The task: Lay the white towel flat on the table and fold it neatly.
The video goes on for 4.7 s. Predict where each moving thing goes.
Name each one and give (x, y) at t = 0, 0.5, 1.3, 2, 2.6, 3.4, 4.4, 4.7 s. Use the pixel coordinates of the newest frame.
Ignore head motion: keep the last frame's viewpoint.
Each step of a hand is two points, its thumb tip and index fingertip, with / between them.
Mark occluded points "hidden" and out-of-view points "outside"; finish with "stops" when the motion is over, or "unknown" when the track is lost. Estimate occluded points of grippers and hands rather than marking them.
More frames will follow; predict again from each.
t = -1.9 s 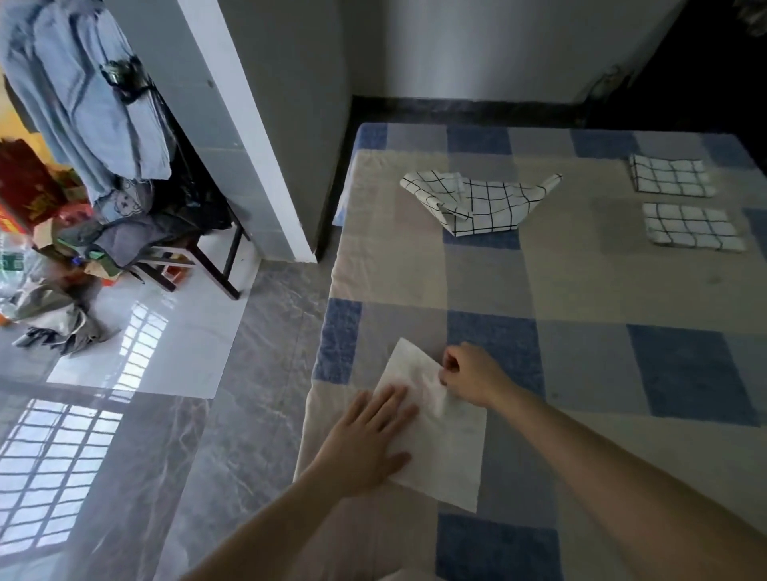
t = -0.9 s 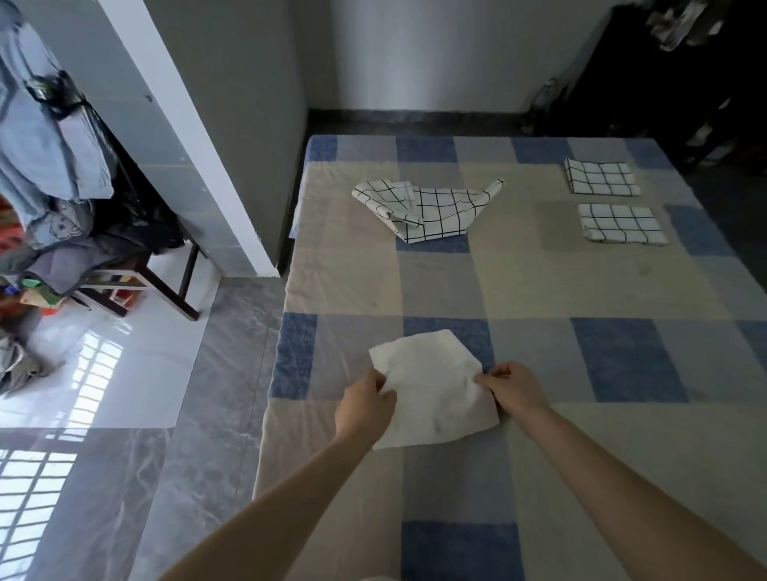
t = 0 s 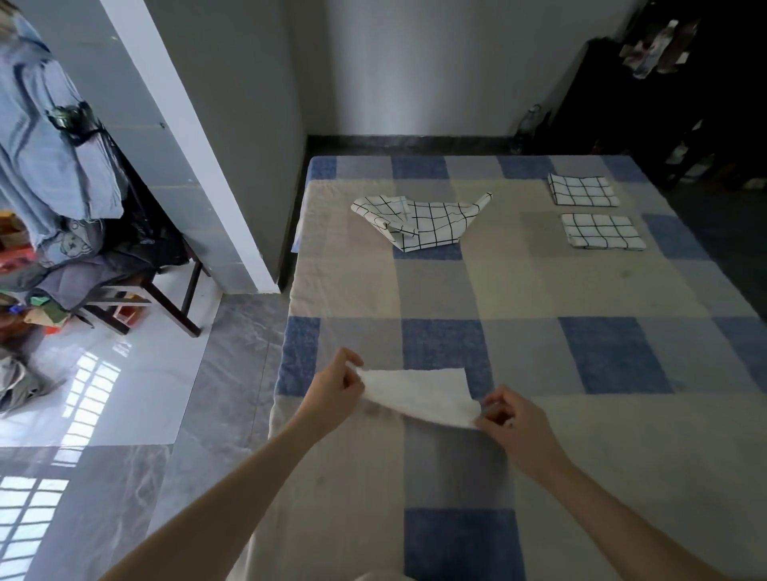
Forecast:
white towel: (422, 395) (417, 404) (420, 419) (420, 413) stops
left hand: (354, 381)/(360, 369) (363, 401)/(357, 383) (357, 410)/(358, 394) (365, 394)/(363, 379) (366, 390)/(369, 380) (404, 434)/(410, 404) (410, 433)/(413, 392) (415, 432)/(413, 388)
right hand: (477, 426)/(485, 414) (466, 409)/(483, 408) (472, 464)/(491, 452) (473, 433)/(480, 450) (476, 432)/(483, 448) (455, 429)/(468, 403) (451, 421)/(465, 404) (458, 423)/(457, 410)

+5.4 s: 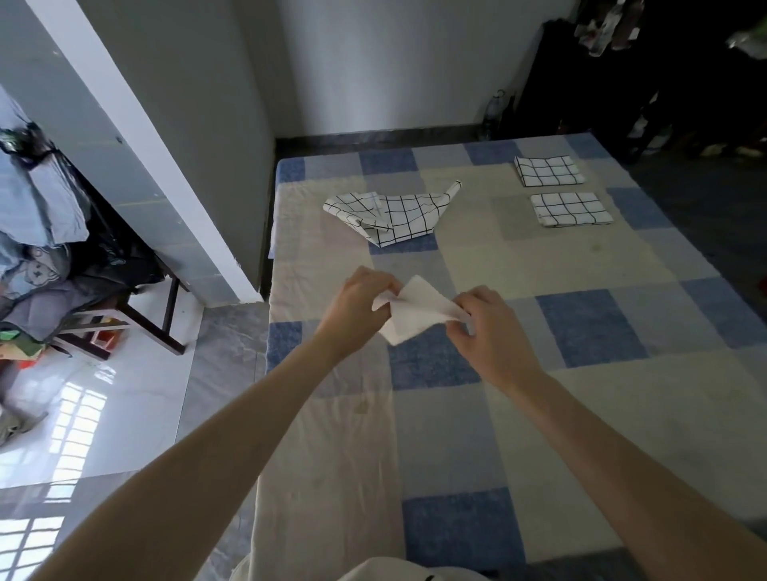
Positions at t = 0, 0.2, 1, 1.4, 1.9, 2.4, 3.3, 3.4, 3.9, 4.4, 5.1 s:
white towel: (417, 311) (405, 346) (398, 412) (397, 407) (398, 405) (397, 404) (398, 405) (396, 403) (401, 407) (407, 403) (637, 262)
left hand: (387, 305)/(398, 296) (374, 369)/(389, 356) (380, 419)/(369, 426) (379, 402)/(369, 407) (400, 426)/(411, 394) (417, 432)/(417, 393) (407, 428)/(416, 394) (411, 428)/(414, 395) (410, 432)/(403, 382) (412, 426)/(405, 377) (542, 350)/(528, 295)
right hand: (451, 323)/(453, 317) (448, 390)/(442, 375) (420, 407)/(424, 399) (414, 388)/(419, 381) (425, 380)/(427, 375) (418, 430)/(425, 433) (425, 420)/(425, 399) (420, 441)/(409, 416) (412, 418)/(432, 414) (421, 404)/(425, 406) (651, 266)/(647, 260)

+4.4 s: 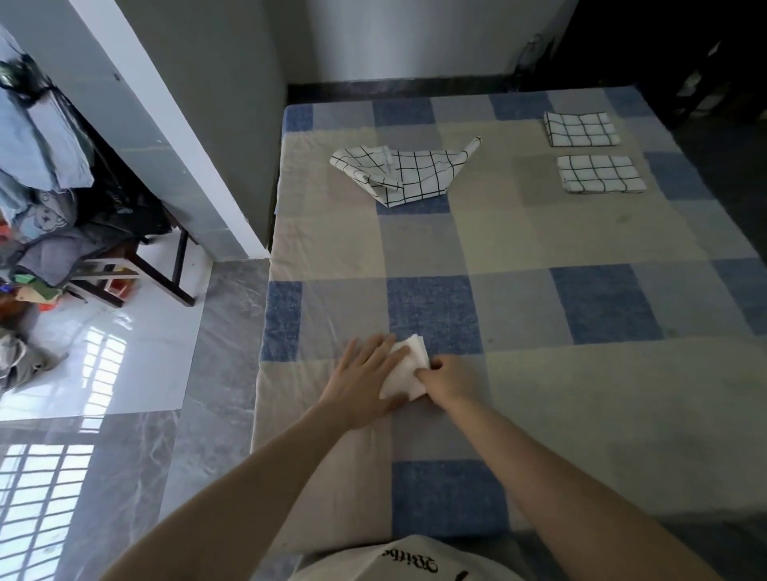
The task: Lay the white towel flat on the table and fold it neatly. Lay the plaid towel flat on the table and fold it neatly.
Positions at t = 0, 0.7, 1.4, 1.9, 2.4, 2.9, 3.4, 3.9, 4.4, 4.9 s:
white towel: (404, 369) (667, 236) (618, 226) stops
white plaid towel with black grid: (403, 174) (403, 174) (403, 174) (403, 174) (403, 179) (460, 275) (465, 349) (433, 328) (451, 356) (449, 370)
left hand: (407, 393)/(403, 343) (550, 324)/(541, 266) (563, 283)/(536, 265) (452, 217)/(449, 199) (432, 218)/(421, 209) (492, 325)/(473, 332) (455, 393)/(443, 328) (321, 327)/(328, 331) (397, 352)/(406, 317) (340, 332)/(335, 333)
right hand: (418, 371)/(422, 374) (682, 242)/(678, 234) (610, 249)/(607, 229) (602, 252)/(608, 219) (513, 305)/(502, 274) (538, 229)/(539, 240) (529, 344)/(527, 327) (538, 343)/(548, 335) (533, 384)/(529, 376) (561, 352)/(591, 350)

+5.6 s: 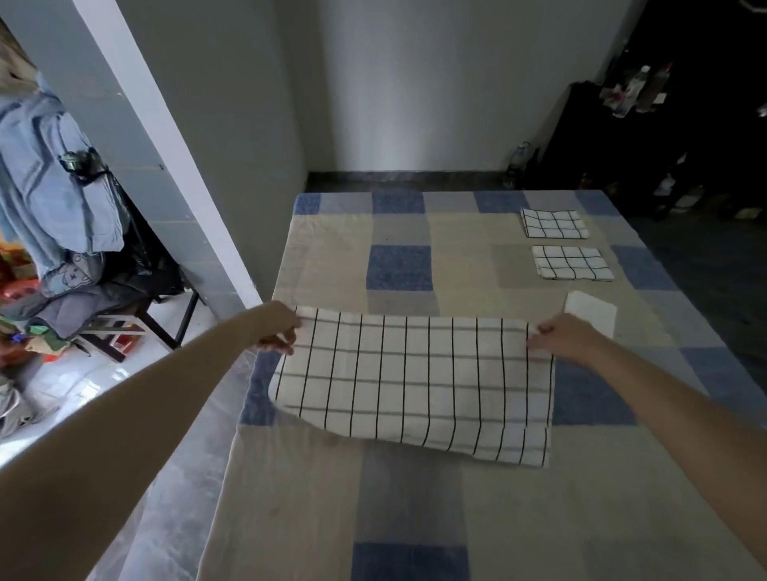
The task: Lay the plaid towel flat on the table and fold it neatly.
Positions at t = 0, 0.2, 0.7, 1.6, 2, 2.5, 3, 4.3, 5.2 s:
white plaid towel with black grid: (415, 381) (420, 307) (436, 248) (437, 400) stops
left hand: (299, 327)/(293, 336) (307, 229)/(323, 238) (278, 218)/(314, 221) (323, 461)/(336, 463) (396, 429)/(407, 415) (419, 422)/(395, 380) (421, 425)/(393, 381) (309, 347)/(287, 327) (420, 423)/(415, 387)
right hand: (528, 346)/(536, 343) (543, 248)/(547, 246) (574, 239)/(563, 238) (588, 480)/(562, 464) (497, 428)/(488, 416) (496, 399)/(503, 372) (394, 362)/(398, 334) (474, 333)/(481, 311) (473, 335)/(480, 313)

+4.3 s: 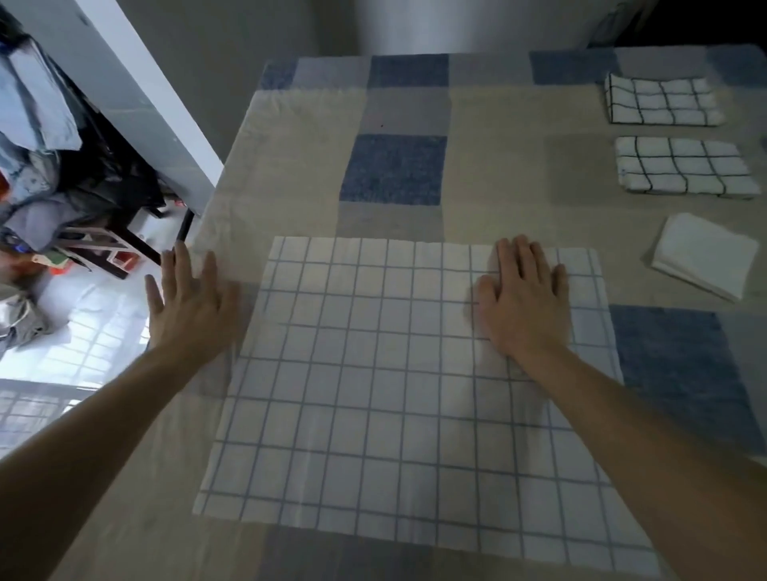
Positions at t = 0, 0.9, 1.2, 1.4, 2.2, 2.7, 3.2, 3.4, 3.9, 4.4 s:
white plaid towel with black grid: (429, 386) (429, 386) (429, 386) (429, 386) (419, 385) (422, 378) (428, 328) (428, 311) (425, 298) (424, 295)
left hand: (230, 283)/(207, 251) (383, 412)/(384, 355) (370, 414)/(370, 353) (372, 413)/(371, 350) (313, 515)/(319, 499) (291, 439)/(302, 432) (275, 295)/(259, 309) (281, 266)/(260, 281) (283, 258)/(273, 264) (321, 252)/(319, 235)
right hand: (493, 275)/(511, 239) (492, 279)/(509, 243) (487, 281)/(512, 240) (427, 448)/(448, 392) (386, 558)/(399, 498) (432, 530)/(437, 504) (625, 352)/(635, 365) (598, 283)/(597, 291) (579, 260)/(580, 245) (586, 265)/(584, 252)

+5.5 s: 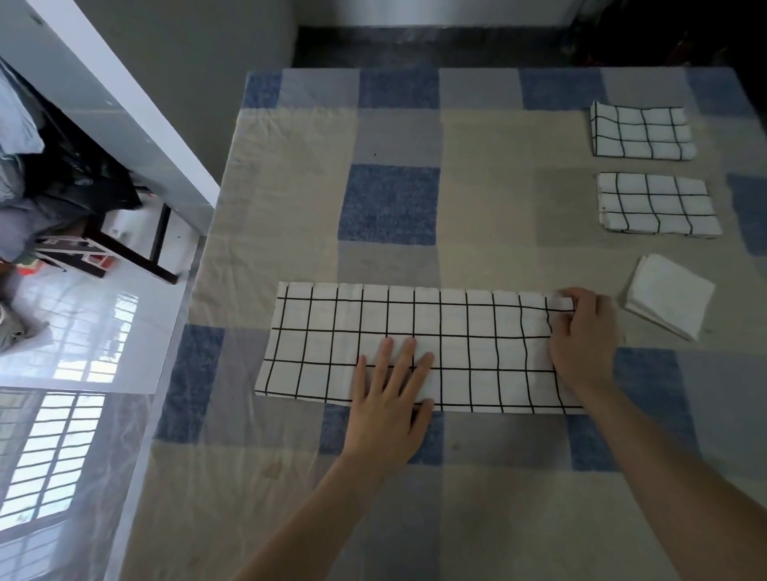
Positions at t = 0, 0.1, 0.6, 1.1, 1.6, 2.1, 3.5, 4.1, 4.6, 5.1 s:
left hand: (426, 398)/(423, 354) (425, 397)/(423, 354) (420, 381)/(421, 343) (428, 396)/(420, 331) (432, 393)/(424, 337) (424, 384)/(423, 339) (452, 400)/(447, 341) (456, 402)/(447, 340) (459, 412)/(450, 340) (457, 393)/(451, 338)
right hand: (571, 317)/(570, 296) (571, 316)/(572, 295) (571, 315)/(571, 295) (390, 349)/(397, 312) (562, 353)/(575, 319) (451, 349)/(448, 313) (574, 355)/(580, 319) (475, 359)/(476, 322) (592, 381)/(605, 367) (573, 382)/(595, 407)

